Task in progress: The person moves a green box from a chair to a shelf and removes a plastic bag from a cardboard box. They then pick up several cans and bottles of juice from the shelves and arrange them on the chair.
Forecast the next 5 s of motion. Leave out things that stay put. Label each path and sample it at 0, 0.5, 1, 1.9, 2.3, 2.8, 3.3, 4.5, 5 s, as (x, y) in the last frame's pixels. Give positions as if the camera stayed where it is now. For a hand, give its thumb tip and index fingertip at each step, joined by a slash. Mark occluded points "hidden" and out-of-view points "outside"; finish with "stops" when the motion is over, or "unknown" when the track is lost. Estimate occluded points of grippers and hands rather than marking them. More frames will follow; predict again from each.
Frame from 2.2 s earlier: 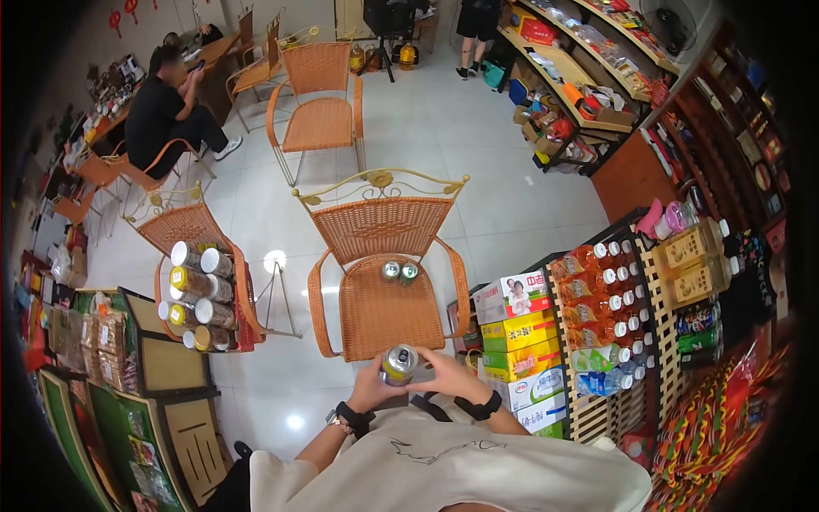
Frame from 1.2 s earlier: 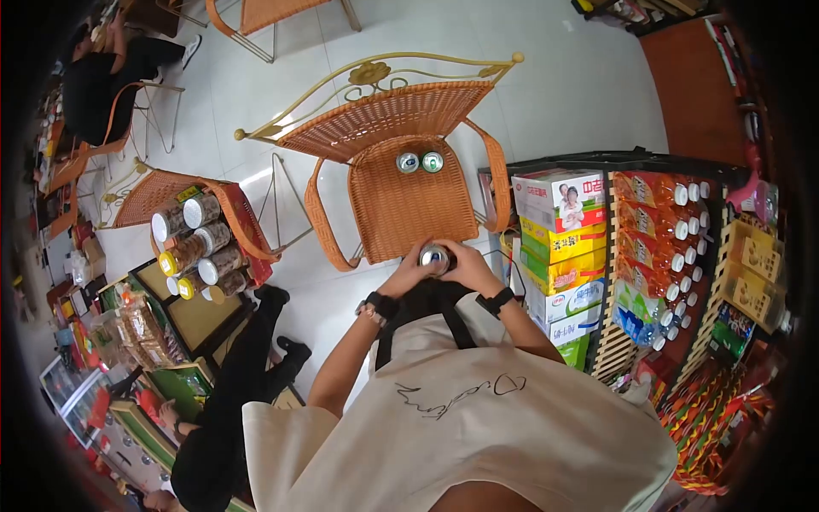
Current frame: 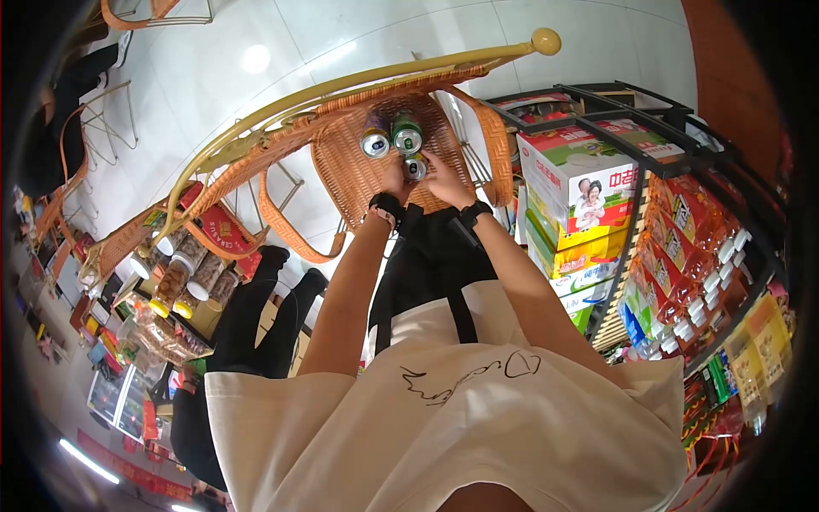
black can with yellow logo: (711, 388) (711, 388) (711, 388) (711, 388) (711, 388) (711, 388) (715, 392) (592, 417) (490, 381)
left hand: (403, 155)/(411, 153) (392, 172)/(395, 168) (394, 236)/(398, 234) (376, 280)/(376, 274) (443, 278)/(442, 270) (647, 404)/(654, 395) (685, 413)/(699, 403) (571, 447)/(584, 428) (491, 412)/(471, 401)
right hand: (423, 182)/(424, 153) (459, 187)/(457, 176) (490, 238)/(489, 234) (516, 303)/(517, 299) (586, 357)/(596, 350) (676, 423)/(685, 429) (705, 410)/(709, 415) (587, 464)/(620, 455) (487, 427)/(497, 402)

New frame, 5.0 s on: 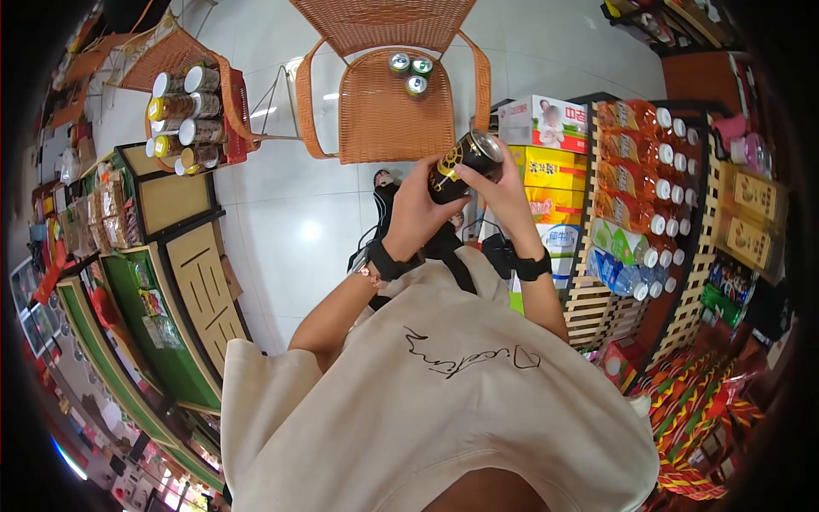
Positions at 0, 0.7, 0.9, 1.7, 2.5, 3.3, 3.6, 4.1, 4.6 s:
black can with yellow logo: (465, 166) (344, 165) (356, 167) (346, 131) (380, 90) (400, 94) (397, 89) stops
left hand: (466, 203)/(445, 162) (348, 157)/(356, 149) (348, 148)/(365, 151) (335, 121)/(356, 125) (380, 90)/(387, 95) (395, 88)/(395, 92) (384, 87)/(389, 93) (342, 104)/(343, 109) (294, 160)/(297, 163)
right hand: (466, 170)/(477, 139) (373, 125)/(365, 126) (382, 125)/(370, 130) (353, 91)/(357, 106) (376, 95)/(384, 77) (414, 80)/(408, 58) (417, 76)/(408, 54) (429, 73)/(433, 45) (473, 181)/(492, 174)

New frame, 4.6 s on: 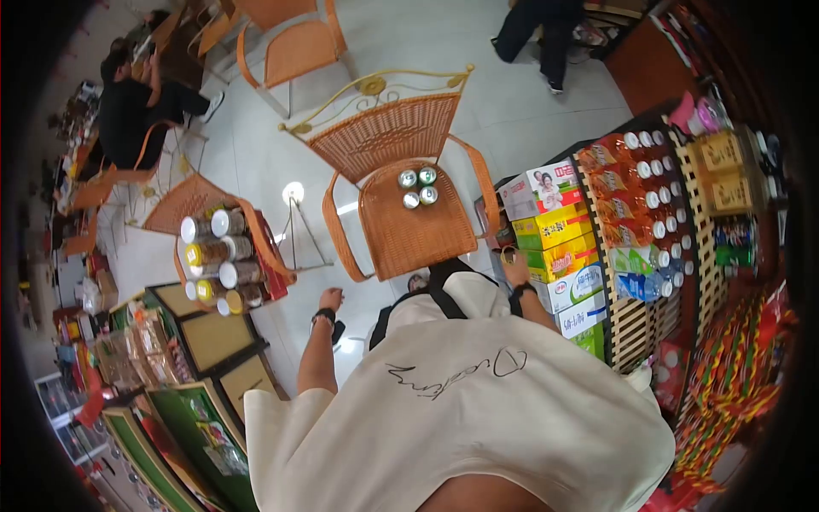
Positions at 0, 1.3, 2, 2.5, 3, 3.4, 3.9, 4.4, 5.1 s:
large yellow juice bottle with white cap: (735, 193) (735, 193) (742, 197) (743, 203) (743, 203) (741, 201) (743, 232) (667, 288) (491, 331)
left hand: (342, 288)/(344, 290) (632, 224)/(633, 220) (654, 255)/(652, 252) (621, 268)/(619, 264) (586, 270)/(587, 268) (589, 276)/(589, 273) (588, 279)/(588, 276) (602, 276)/(603, 271) (483, 333)/(478, 312)
right hand: (501, 264)/(514, 251) (763, 218)/(779, 229) (758, 185)/(773, 203) (758, 230)/(765, 237) (729, 253)/(744, 260) (747, 196)/(757, 195) (740, 227)/(758, 234) (657, 307)/(688, 274) (501, 340)/(496, 310)

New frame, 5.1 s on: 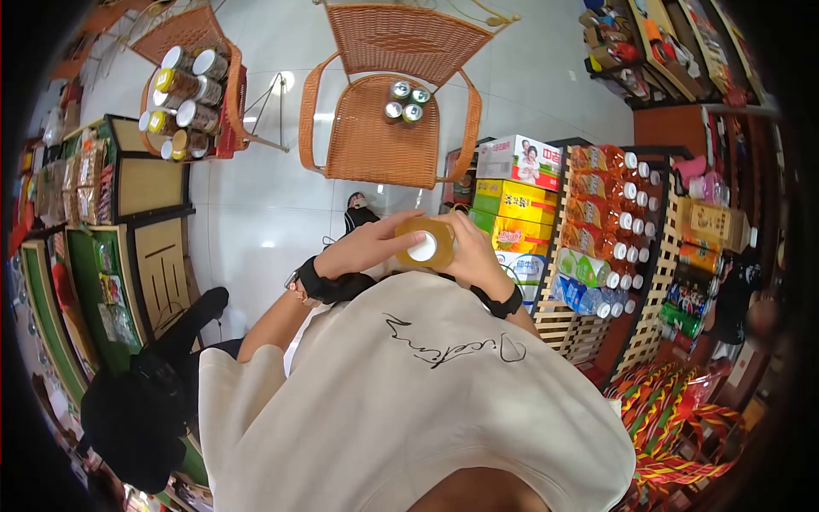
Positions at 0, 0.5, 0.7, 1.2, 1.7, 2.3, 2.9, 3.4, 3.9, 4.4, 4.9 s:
large yellow juice bottle with white cap: (424, 243) (363, 208) (358, 191) (359, 122) (371, 85) (378, 81) (382, 82) (382, 83) (380, 89) stops
left hand: (417, 234)/(419, 216) (370, 220)/(356, 189) (360, 197)/(350, 172) (360, 130)/(346, 118) (369, 93)/(358, 82) (384, 87)/(369, 75) (392, 85)/(374, 77) (392, 81)/(375, 73) (344, 123)/(335, 120) (309, 180)/(310, 180) (336, 177)/(335, 178)
right hand: (431, 258)/(439, 222) (371, 216)/(372, 183) (367, 207)/(371, 165) (376, 128)/(367, 119) (381, 82)/(386, 79) (388, 86)/(392, 83) (401, 102)/(403, 103) (425, 135)/(425, 133) (425, 180)/(426, 180) (423, 208)/(426, 206) (443, 237)/(446, 236)

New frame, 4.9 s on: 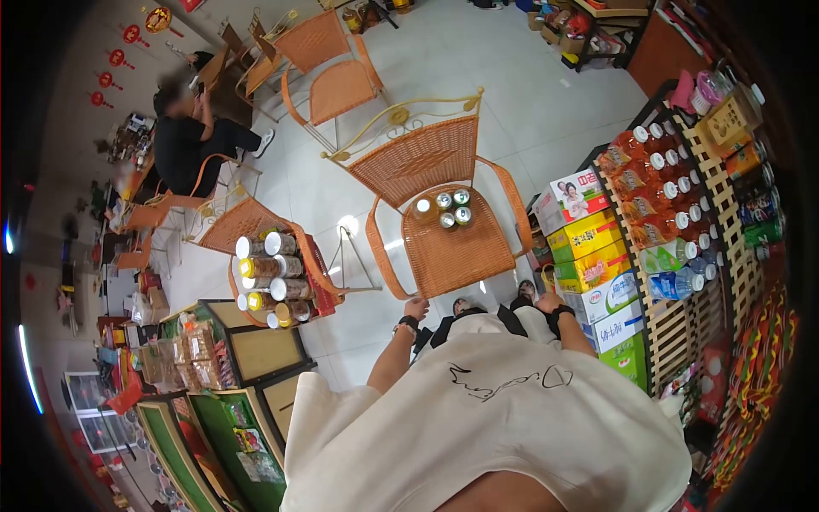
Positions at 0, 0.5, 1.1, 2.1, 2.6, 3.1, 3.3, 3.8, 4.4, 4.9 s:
large yellow juice bottle with white cap: (731, 119) (731, 119) (723, 124) (724, 177) (599, 250) (510, 281) (481, 289) (453, 306) (435, 319) (426, 323)
left hand: (428, 298)/(428, 299) (476, 279)/(474, 284) (690, 129)/(691, 125) (721, 167)/(715, 156) (631, 252)/(627, 207) (535, 288)/(526, 265) (500, 297)/(487, 276) (461, 311)/(447, 294) (441, 323)/(426, 309) (426, 324)/(413, 310)
right hand: (537, 304)/(539, 302) (562, 297)/(562, 298) (740, 145)/(748, 138) (724, 174)/(757, 165) (605, 263)/(628, 217) (625, 59)/(645, 23) unknown

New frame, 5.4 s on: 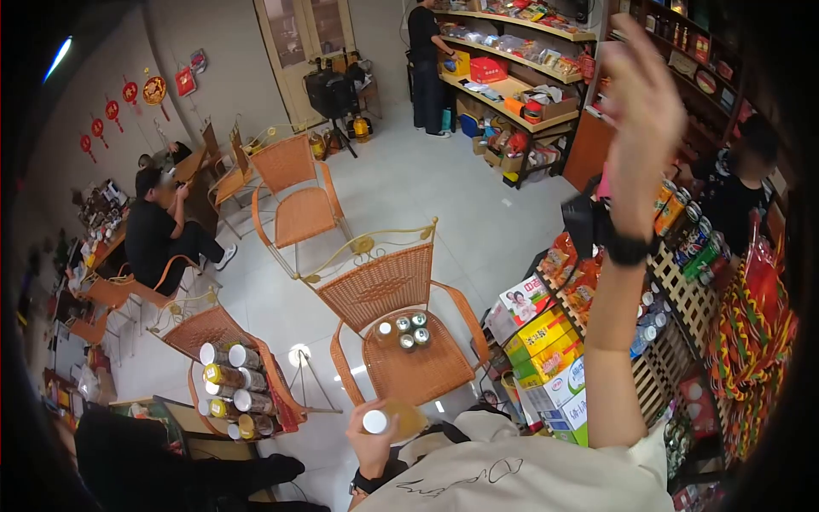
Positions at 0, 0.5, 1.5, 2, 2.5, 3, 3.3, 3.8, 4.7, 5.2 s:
large yellow juice bottle with white cap: (392, 421) (389, 414) (399, 369) (393, 350) stops
left hand: (398, 416)/(385, 405) (399, 413)/(386, 402) (409, 374)/(399, 358) (399, 364)/(390, 349) (396, 356)/(373, 350) (383, 347)/(396, 348) (385, 345)/(396, 347) (382, 341)/(389, 345) (377, 343)/(387, 352) (373, 342)/(384, 350)
right hand: (599, 67)/(610, 41) (468, 364)/(460, 350) (399, 372)/(404, 365) (392, 363)/(398, 356) (387, 351)/(390, 351) (392, 346)/(396, 349) (393, 345)/(398, 346) (394, 344)/(398, 342) (424, 341)/(428, 339) (425, 339)/(428, 340)

